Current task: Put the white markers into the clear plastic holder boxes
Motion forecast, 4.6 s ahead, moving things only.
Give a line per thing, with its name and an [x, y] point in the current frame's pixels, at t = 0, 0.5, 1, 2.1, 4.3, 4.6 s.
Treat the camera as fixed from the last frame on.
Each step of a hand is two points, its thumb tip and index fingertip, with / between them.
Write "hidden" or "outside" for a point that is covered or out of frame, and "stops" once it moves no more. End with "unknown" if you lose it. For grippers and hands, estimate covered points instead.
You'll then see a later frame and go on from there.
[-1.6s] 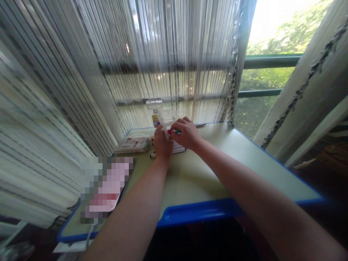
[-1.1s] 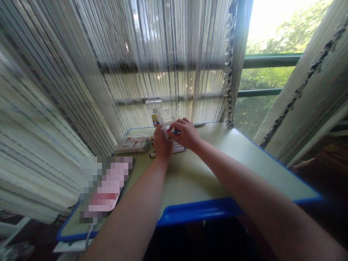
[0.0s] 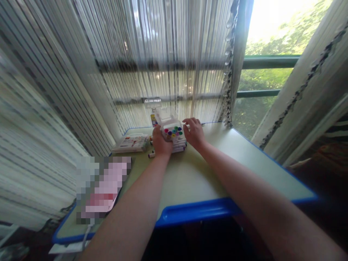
clear plastic marker box with colorful caps: [170, 130] [169, 129] [169, 127] [181, 134] [187, 135] [194, 131]
white marker with pink cap: [166, 131] [166, 129] [165, 129] [176, 134] [177, 130] [186, 127]
white marker with reddish-brown cap: hidden hidden [191, 134] [196, 130] [183, 130] [191, 127]
left hand: [168, 137]/[166, 128] [166, 136]/[162, 126] [167, 135]/[162, 124] [175, 139]/[173, 126] unknown
right hand: [185, 125]/[181, 122] [189, 134]/[186, 125] [194, 134]/[191, 133] [198, 138]/[201, 123] [184, 152]/[194, 122] [194, 140]/[198, 124]

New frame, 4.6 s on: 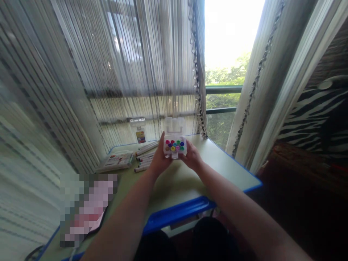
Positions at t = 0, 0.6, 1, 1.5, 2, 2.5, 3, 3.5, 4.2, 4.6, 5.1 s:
clear plastic marker box with colorful caps: [175, 145] [179, 155] [175, 156] [172, 156] [173, 157] [172, 161] [174, 164] [175, 161] [180, 153] stops
white marker with pink cap: [167, 142] [171, 140] [168, 139] [164, 141] [164, 144] [162, 147] [163, 147] [165, 146] hidden hidden hidden
white marker with reddish-brown cap: [172, 142] [175, 139] [171, 139] [169, 140] [167, 142] [166, 145] hidden hidden hidden hidden hidden
left hand: [178, 157]/[166, 132] [176, 149]/[170, 136] [173, 147]/[162, 132] [161, 137]/[162, 129] [159, 133]/[159, 132] [160, 133]/[163, 133] [159, 137]/[158, 128] [162, 135]/[167, 133] [175, 140]/[179, 138] stops
right hand: [175, 153]/[178, 139] [180, 146]/[177, 141] [180, 146]/[172, 141] [176, 149]/[170, 144] [176, 150]/[171, 144] [177, 152]/[168, 146] [180, 149]/[169, 148] [179, 146]/[170, 146] [179, 149]/[177, 141] [176, 152]/[182, 132] [181, 152]/[184, 130]

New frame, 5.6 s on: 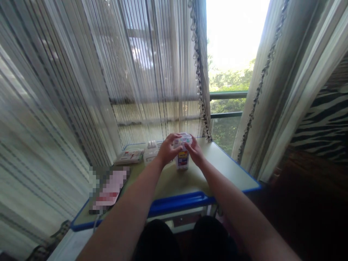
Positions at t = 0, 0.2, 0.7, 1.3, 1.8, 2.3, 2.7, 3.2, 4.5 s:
clear plastic marker box with colorful caps: [183, 152] [184, 152] [188, 150] [189, 140] [193, 132] [197, 128] [199, 125] [201, 127] [196, 129]
left hand: [182, 146]/[182, 138] [183, 142]/[182, 139] [184, 139]/[183, 137] [188, 132]/[187, 130] [192, 124]/[190, 123] [194, 121]/[193, 119] [196, 120]/[195, 118] [197, 123]/[197, 118] [161, 132]/[163, 129]
right hand: [185, 143]/[186, 134] [186, 141]/[186, 135] [187, 139]/[186, 135] [191, 140]/[187, 140] [194, 144]/[194, 143] [195, 143]/[193, 143] [202, 141]/[199, 142] [200, 143]/[198, 144] [182, 147]/[180, 145]

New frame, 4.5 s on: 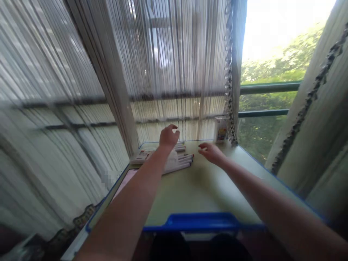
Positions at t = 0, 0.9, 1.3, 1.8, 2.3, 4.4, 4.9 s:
clear plastic marker box with hinged lid: [172, 159] [174, 149] [177, 144] [182, 143] [183, 150] [171, 147] [172, 152]
white marker with purple cap: [178, 168] [178, 168] [178, 168] [178, 168] [178, 168] [178, 168] [182, 179]
right hand: [201, 153]/[199, 151] [182, 160]/[179, 150] [185, 160]/[184, 145] [191, 147]/[189, 140] [195, 155]/[190, 139] [189, 161]/[185, 156] [190, 175]/[186, 174]

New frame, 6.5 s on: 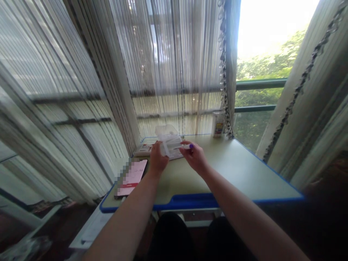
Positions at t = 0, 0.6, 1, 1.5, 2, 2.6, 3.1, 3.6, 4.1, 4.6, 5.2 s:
white marker with purple cap: [185, 147] [179, 148] [179, 148] [180, 149] [181, 148] [182, 149] [179, 149] [176, 146] [180, 150] stops
white marker with dark cap: [177, 158] [177, 158] [177, 158] [177, 158] [177, 158] [177, 158] [177, 158] [184, 160] [200, 143] [196, 142] [198, 140]
right hand: [180, 148]/[180, 147] [179, 151]/[176, 147] [181, 151]/[177, 147] [181, 150]/[176, 149] [183, 151]/[180, 147] [185, 149]/[181, 145] [186, 159]/[180, 154] [190, 156]/[187, 156] [193, 143]/[192, 139] [189, 143]/[191, 137] [189, 142]/[189, 139]

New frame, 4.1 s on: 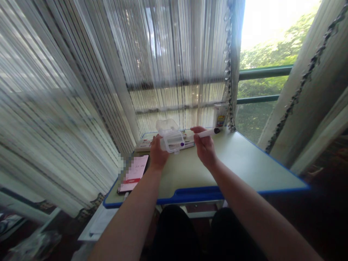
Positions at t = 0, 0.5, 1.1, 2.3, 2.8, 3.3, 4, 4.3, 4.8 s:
white marker with dark cap: [204, 134] [199, 134] [200, 131] [188, 143] [191, 138] [192, 132] [204, 125] [206, 134] [211, 137]
left hand: [166, 146]/[164, 138] [167, 145]/[165, 139] [167, 145]/[165, 138] [167, 146]/[165, 139] [168, 144]/[163, 137] [169, 142]/[158, 133] [166, 142]/[161, 138] [167, 143]/[163, 138] [165, 146]/[164, 139]
right hand: [195, 136]/[194, 132] [191, 136]/[193, 130] [191, 135]/[190, 133] [181, 146]/[182, 145] [189, 139]/[186, 138] [211, 128]/[209, 128] [193, 134]/[196, 131] [189, 138]/[193, 137] [190, 135]/[196, 136]

